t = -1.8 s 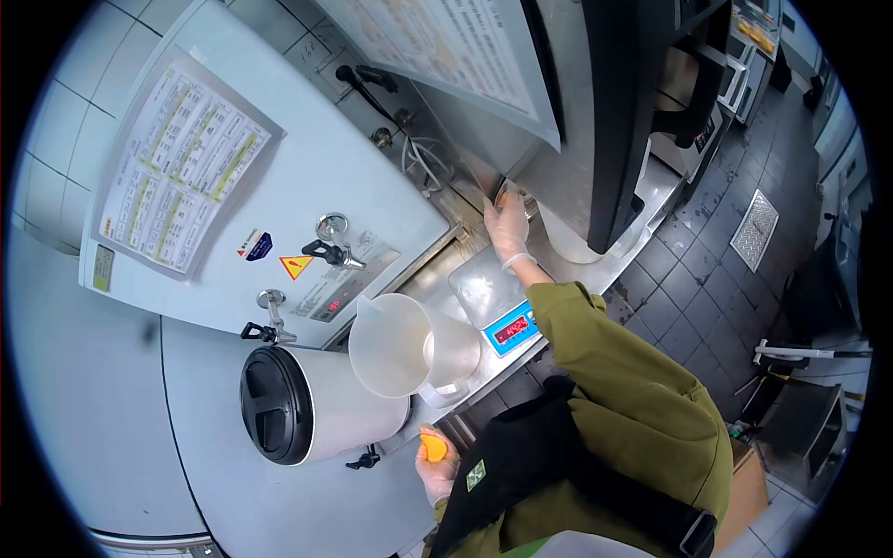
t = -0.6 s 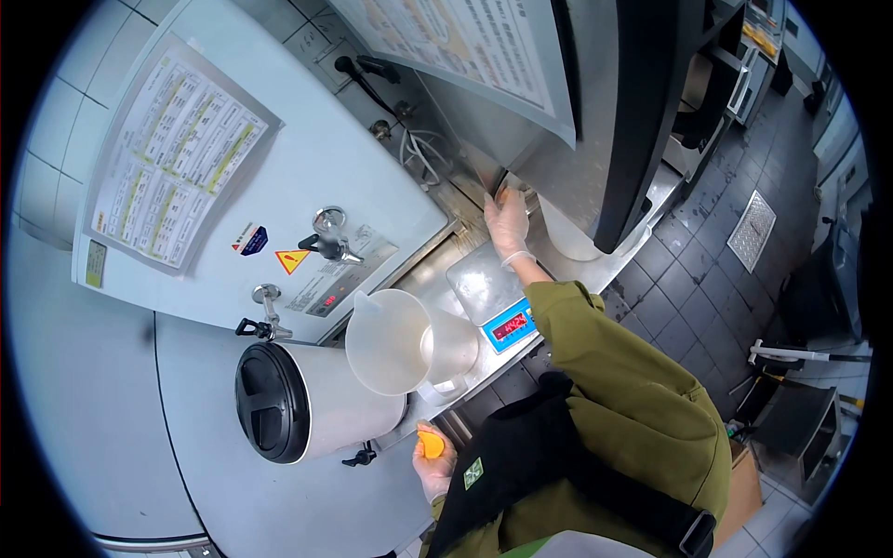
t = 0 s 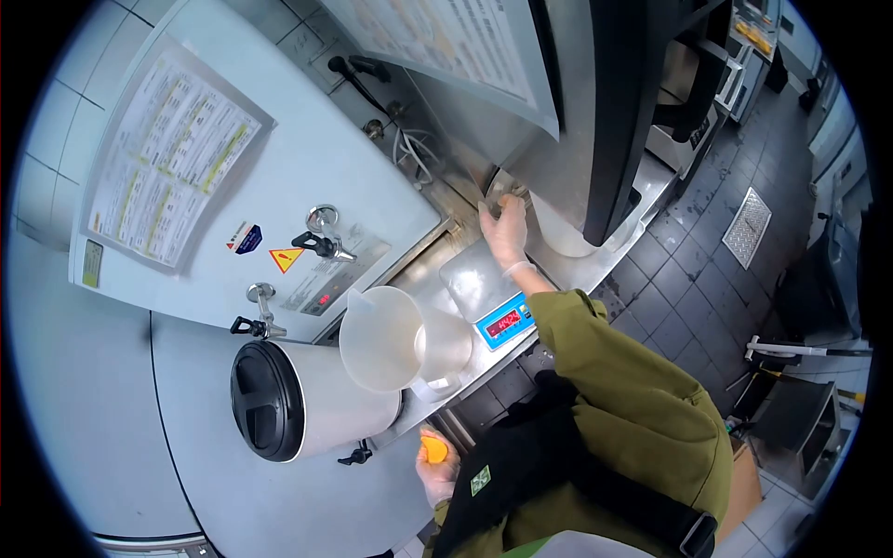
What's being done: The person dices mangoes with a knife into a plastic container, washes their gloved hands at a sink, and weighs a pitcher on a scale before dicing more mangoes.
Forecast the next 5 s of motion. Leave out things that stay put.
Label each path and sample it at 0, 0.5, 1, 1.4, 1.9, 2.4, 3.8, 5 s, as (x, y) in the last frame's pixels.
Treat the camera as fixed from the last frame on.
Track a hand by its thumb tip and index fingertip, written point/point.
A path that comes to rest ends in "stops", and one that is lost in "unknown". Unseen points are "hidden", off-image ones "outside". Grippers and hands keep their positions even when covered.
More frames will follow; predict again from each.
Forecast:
scored mango half: (434, 448) (436, 461) (465, 460) (524, 461) (680, 325) (750, 159) (762, 18) (765, 18)
left hand: (422, 446)/(421, 431) (424, 459)/(424, 444) (453, 457)/(455, 443) (513, 455)/(522, 442) (674, 315)/(683, 300) (745, 151)/(748, 148) (758, 13)/(759, 15) (768, 19)/(766, 20)
right hand: (483, 207)/(502, 200) (477, 213)/(497, 206) (533, 309)/(547, 295) (677, 379)/(687, 373) (798, 287)/(799, 286) (821, 176)/(821, 179) (773, 31)/(770, 25) (763, 15)/(761, 16)

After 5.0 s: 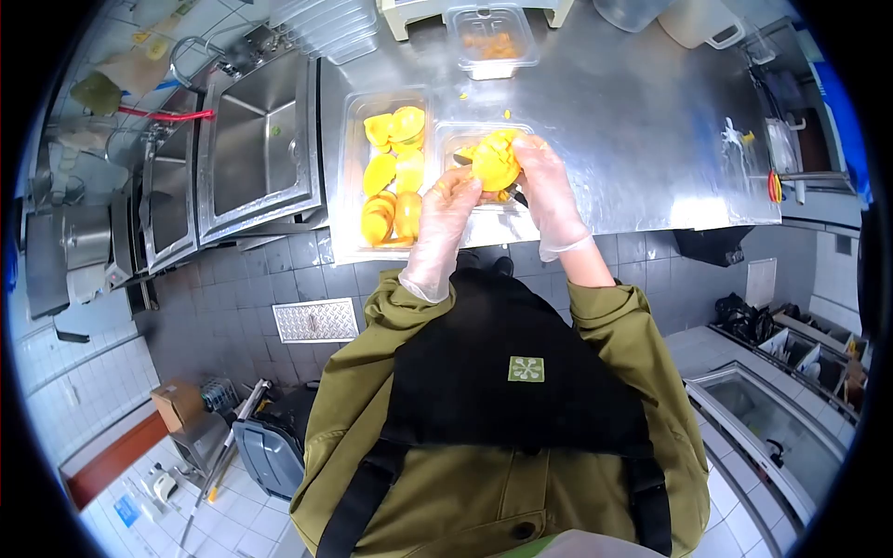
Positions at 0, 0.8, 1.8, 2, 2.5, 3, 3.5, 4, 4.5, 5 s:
scored mango half: (495, 162) (435, 151) (467, 150) (465, 150) (472, 168) (477, 168) (464, 164) (464, 169) (462, 172) (457, 156)
black-bladed knife: (513, 193) (497, 179) (489, 179) (479, 176) (479, 163) (478, 175) (469, 170) (462, 167) (460, 163) (467, 160)
left hand: (479, 181)/(481, 172) (425, 159)/(428, 148) (465, 161)/(466, 153) (468, 160)/(467, 151) (470, 178)/(468, 180) (479, 175)/(477, 176) (460, 175)/(458, 166) (459, 179)/(459, 174) (456, 177)/(457, 172) (449, 166)/(448, 158)
right hand: (522, 143)/(506, 139) (508, 191)/(526, 191) (519, 220)/(519, 222) (506, 214)/(512, 205) (502, 197)/(499, 194) (512, 204)/(516, 196) (509, 198)/(507, 195) (494, 197)/(500, 190) (492, 190)/(497, 192) (497, 197)/(498, 192)

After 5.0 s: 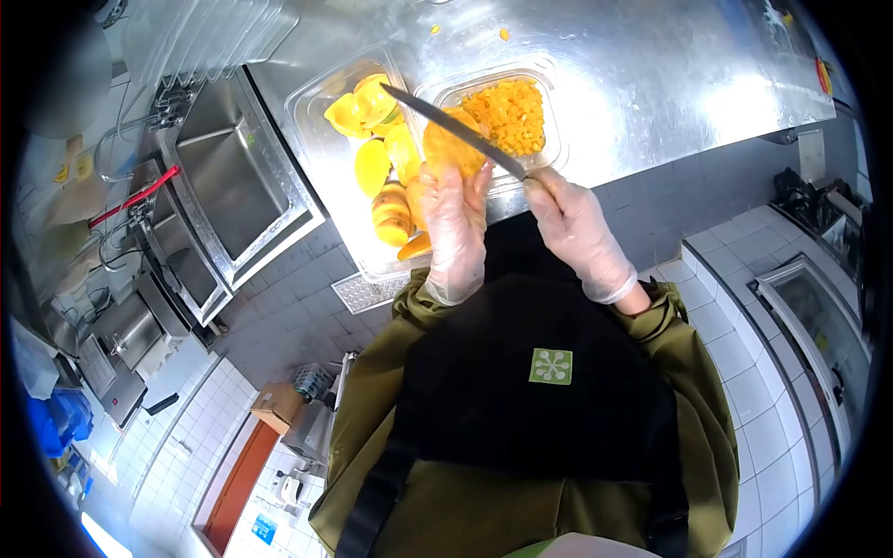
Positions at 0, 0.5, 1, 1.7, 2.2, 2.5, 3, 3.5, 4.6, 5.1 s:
scored mango half: (455, 144) (472, 144) (470, 149) (472, 140) (466, 142) (466, 163) (473, 166) (476, 163) (466, 154) (492, 139)
black-bladed knife: (472, 138) (481, 106) (476, 105) (470, 166) (446, 161) (450, 139) (449, 144) (460, 129) (472, 106) (494, 74)
left hand: (448, 167)/(444, 148) (468, 170)/(457, 136) (466, 173)/(457, 147) (461, 167)/(453, 142) (458, 169)/(449, 147) (461, 173)/(458, 163) (475, 175)/(474, 179) (470, 178)/(469, 176) (448, 175)/(448, 150) (479, 162)/(475, 130)
right hand: (532, 189)/(531, 178) (528, 169)/(530, 158) (532, 160)/(533, 151) (543, 195)/(543, 189) (510, 191)/(513, 175) (515, 178)/(520, 175) (510, 177)/(516, 167) (519, 165)/(526, 157) (527, 147)/(529, 146) (519, 141)/(516, 130)

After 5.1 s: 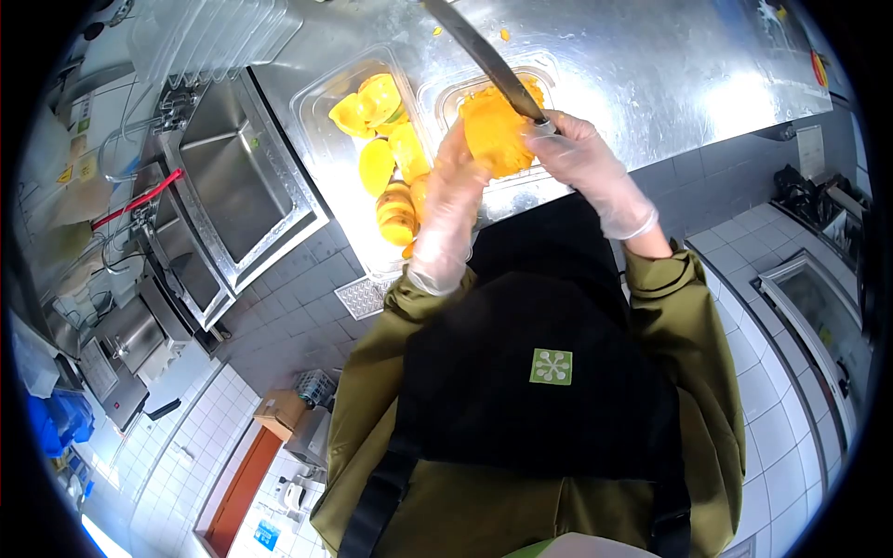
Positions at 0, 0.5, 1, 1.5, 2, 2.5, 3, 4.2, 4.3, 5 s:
scored mango half: (497, 133) (471, 119) (485, 120) (476, 152) (490, 146) (483, 148) (473, 150) (486, 154) (482, 158) (477, 162)
black-bladed knife: (497, 70) (484, 62) (478, 137) (484, 142) (493, 105) (489, 119) (476, 143) (477, 117) (473, 130) (470, 131)
left hand: (484, 154)/(480, 124) (449, 120)/(456, 111) (464, 145)/(468, 125) (469, 160)/(466, 133) (486, 170)/(478, 147) (482, 177)/(472, 150) (476, 165)/(477, 145) (476, 171)/(475, 167) (473, 168)/(475, 162) (456, 173)/(452, 139)
right hand: (523, 134)/(519, 124) (554, 115)/(549, 117) (539, 172)/(546, 169) (540, 178)/(546, 170) (539, 151)/(547, 156) (549, 157)/(555, 160) (527, 166)/(547, 168) (527, 151)/(545, 155) (529, 160)/(545, 161) (527, 161)/(534, 148)

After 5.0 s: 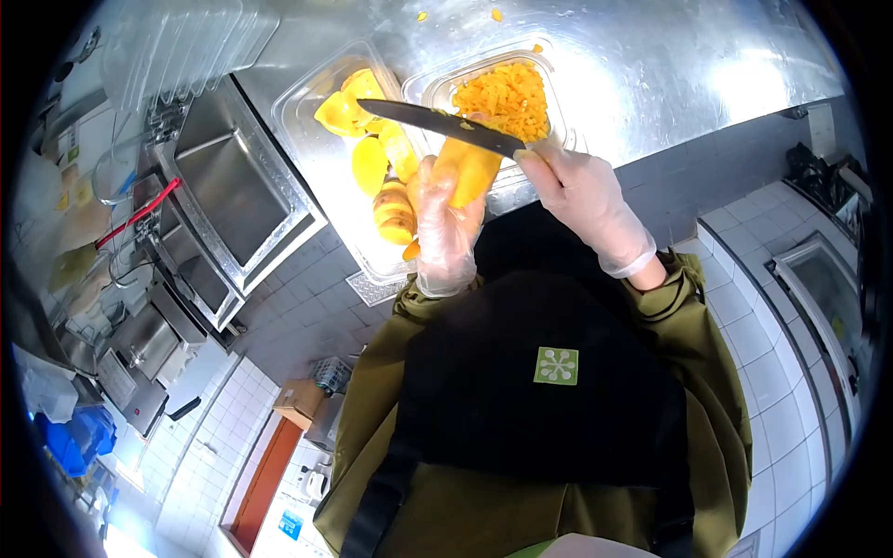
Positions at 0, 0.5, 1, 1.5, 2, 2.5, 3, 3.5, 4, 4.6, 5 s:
scored mango half: (470, 165) (457, 141) (466, 147) (467, 158) (465, 147) (472, 161) (473, 176) (396, 140) (359, 95) stops
black-bladed knife: (460, 130) (464, 138) (484, 100) (469, 131) (476, 160) (463, 150) (459, 144) (495, 106) (519, 143) (622, 150) (638, 144)
small mango cube: (537, 49) (537, 49) (537, 49) (537, 49) (537, 49) (537, 49) (537, 49) (537, 49) (537, 49) (537, 49) (557, 61)
left hand: (446, 179)/(441, 140) (435, 167)/(442, 123) (462, 174)/(449, 131) (467, 176)/(456, 150) (467, 169)/(462, 145) (484, 170)/(482, 156) (480, 175)/(474, 183) (405, 163)/(402, 166) (443, 134)/(436, 111) (518, 131)/(507, 123) (542, 73)/(534, 73)
right hand: (526, 160)/(533, 144) (527, 184)/(534, 183) (536, 152)/(541, 153) (536, 166)/(545, 163) (552, 186)/(563, 184) (522, 175)/(543, 167) (510, 172)/(535, 174) (553, 152)/(563, 161) (557, 176)/(584, 175) (661, 194)/(688, 193) (675, 206)/(694, 201)

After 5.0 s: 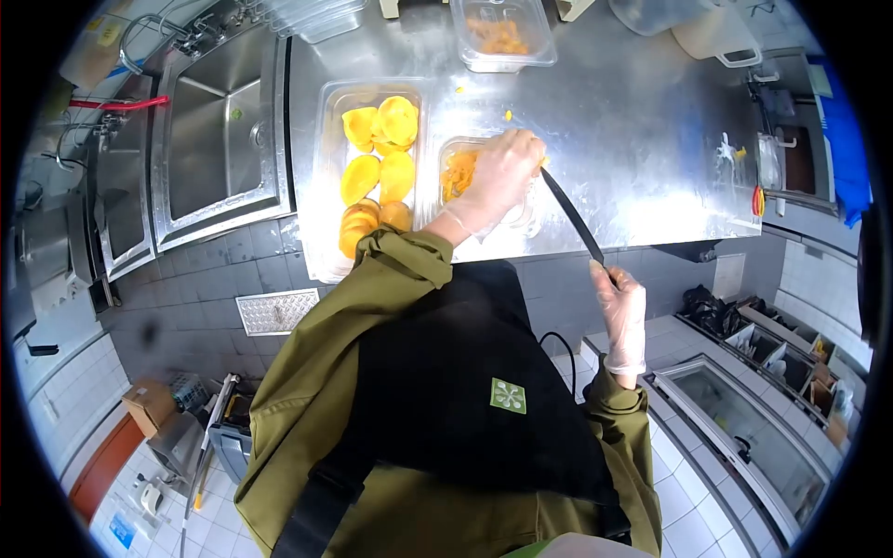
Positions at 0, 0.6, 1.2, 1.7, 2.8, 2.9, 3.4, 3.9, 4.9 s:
black-bladed knife: (578, 226) (583, 226) (562, 221) (545, 226) (542, 215) (550, 214) (533, 227) (536, 228) (544, 239)
smooth mango half: (360, 179) (360, 179) (361, 173) (361, 168) (439, 163) (454, 160) (504, 171) (499, 159) (499, 152)
left hand: (538, 161)/(533, 159) (484, 191)/(484, 182) (358, 154)/(351, 149) (355, 127)/(366, 131) (449, 178)/(454, 138) (466, 171)/(472, 131) (472, 131)/(525, 138) (468, 120)/(518, 145) (472, 113)/(519, 136)
right hand: (595, 268)/(606, 272) (599, 272)/(603, 281) (583, 269)/(584, 279) (566, 274)/(570, 278) (563, 268)/(564, 263) (570, 266)/(571, 253) (547, 291)/(556, 256) (554, 294)/(559, 263) (564, 305)/(570, 272)

